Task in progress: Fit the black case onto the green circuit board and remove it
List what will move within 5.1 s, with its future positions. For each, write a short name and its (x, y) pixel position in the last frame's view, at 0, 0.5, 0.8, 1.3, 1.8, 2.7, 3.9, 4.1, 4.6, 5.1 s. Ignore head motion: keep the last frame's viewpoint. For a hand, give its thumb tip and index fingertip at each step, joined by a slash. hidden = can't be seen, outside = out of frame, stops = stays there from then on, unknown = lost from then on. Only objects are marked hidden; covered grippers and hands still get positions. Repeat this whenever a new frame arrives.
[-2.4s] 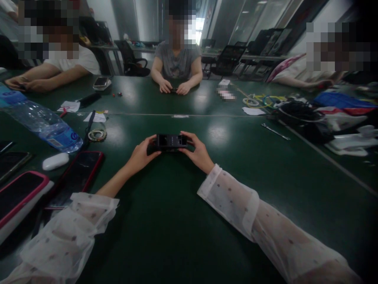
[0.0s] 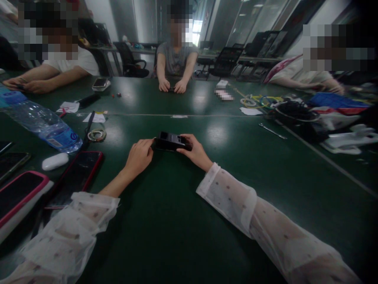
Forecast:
black plastic case: (174, 141) (176, 137) (189, 128) (205, 133) (203, 137) (204, 138) (174, 133) (174, 133) (170, 140) (168, 143)
right hand: (178, 150)/(180, 136) (180, 147)/(185, 132) (192, 140)/(201, 127) (204, 142)/(215, 133) (202, 143)/(218, 132) (210, 141)/(209, 133) (181, 142)/(185, 127) (181, 142)/(183, 127) (180, 145)/(178, 131) (177, 149)/(174, 136)

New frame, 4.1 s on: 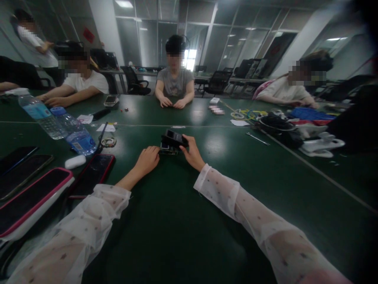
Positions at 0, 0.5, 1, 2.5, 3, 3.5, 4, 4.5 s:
black plastic case: (175, 139) (172, 145) (170, 147) (172, 148) (173, 146) (186, 135) (192, 140) (192, 141)
right hand: (181, 146)/(182, 135) (180, 149)/(178, 138) (177, 153)/(175, 142) (177, 153)/(176, 141) (177, 153)/(179, 142) (189, 143)/(195, 134) (192, 145)/(200, 138) (192, 146)/(200, 139)

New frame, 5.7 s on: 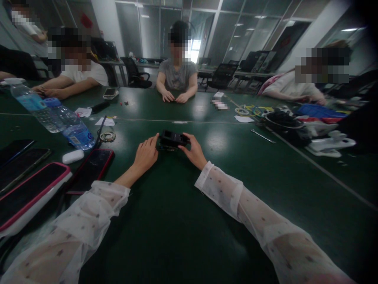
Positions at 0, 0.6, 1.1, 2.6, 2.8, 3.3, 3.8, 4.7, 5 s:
black plastic case: (175, 140) (173, 141) (171, 144) (173, 143) (174, 142) (189, 130) (197, 136) (196, 136) (194, 133)
left hand: (155, 148)/(158, 133) (155, 149)/(159, 137) (154, 149)/(159, 142) (155, 150)/(159, 138) (155, 150)/(159, 138) (155, 150)/(160, 142) stops
right hand: (180, 146)/(182, 134) (178, 148)/(179, 135) (176, 152)/(177, 139) (178, 150)/(179, 137) (178, 149)/(180, 138) (190, 139)/(198, 131) (196, 142)/(204, 135) (196, 143)/(205, 135) (194, 141)/(201, 134)

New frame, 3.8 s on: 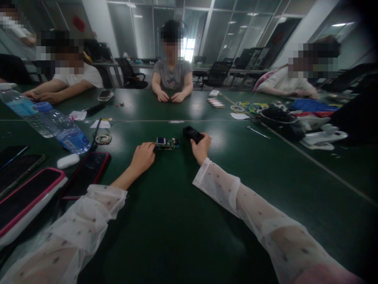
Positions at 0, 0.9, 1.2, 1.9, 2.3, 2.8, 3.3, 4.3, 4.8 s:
black plastic case: (193, 135) (193, 135) (190, 132) (170, 140) stops
left hand: (152, 151)/(156, 145) (152, 151)/(157, 145) (152, 151)/(156, 145) (151, 150)/(154, 134) (151, 151)/(156, 141) (151, 151)/(156, 142) (151, 151)/(155, 143) (152, 151)/(155, 147) (151, 150)/(156, 142)
right hand: (193, 141)/(201, 134) (193, 142)/(201, 134) (191, 140)/(197, 133) (176, 146)/(178, 134) (174, 150)/(174, 138) (174, 150)/(174, 138) (174, 151)/(175, 139) (176, 150)/(175, 137) (174, 150)/(176, 136)

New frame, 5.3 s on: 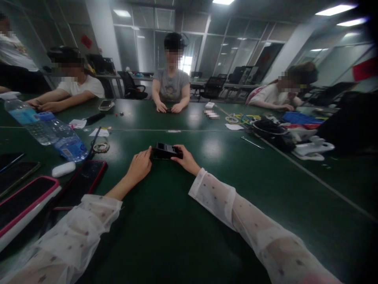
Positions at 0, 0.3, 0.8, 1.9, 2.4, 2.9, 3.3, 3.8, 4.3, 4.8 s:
black plastic case: (168, 151) (176, 142) (188, 141) (189, 145) (177, 141) (169, 148) (165, 153) stops
right hand: (172, 158)/(174, 147) (177, 150)/(183, 142) (188, 148)/(195, 141) (191, 151)/(197, 143) (183, 148)/(187, 138) (176, 153)/(175, 142) (173, 158)/(171, 148) (172, 158)/(171, 149) (172, 159)/(175, 142) (172, 159)/(173, 146)

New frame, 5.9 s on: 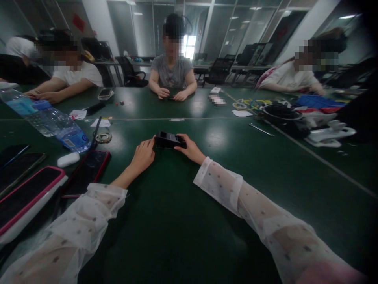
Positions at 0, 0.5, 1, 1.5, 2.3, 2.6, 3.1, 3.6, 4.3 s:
black plastic case: (171, 140) (178, 130) (187, 132) (194, 134) (195, 133) (195, 133) (188, 130) (174, 133) (167, 142)
left hand: (152, 150)/(156, 136) (152, 150)/(157, 141) (152, 150)/(156, 143) (153, 150)/(156, 143) (153, 149)/(156, 144) (152, 149)/(156, 144) (152, 150)/(156, 144) (152, 150)/(157, 143) (152, 149)/(154, 137)
right hand: (175, 148)/(176, 135) (181, 140)/(187, 129) unknown

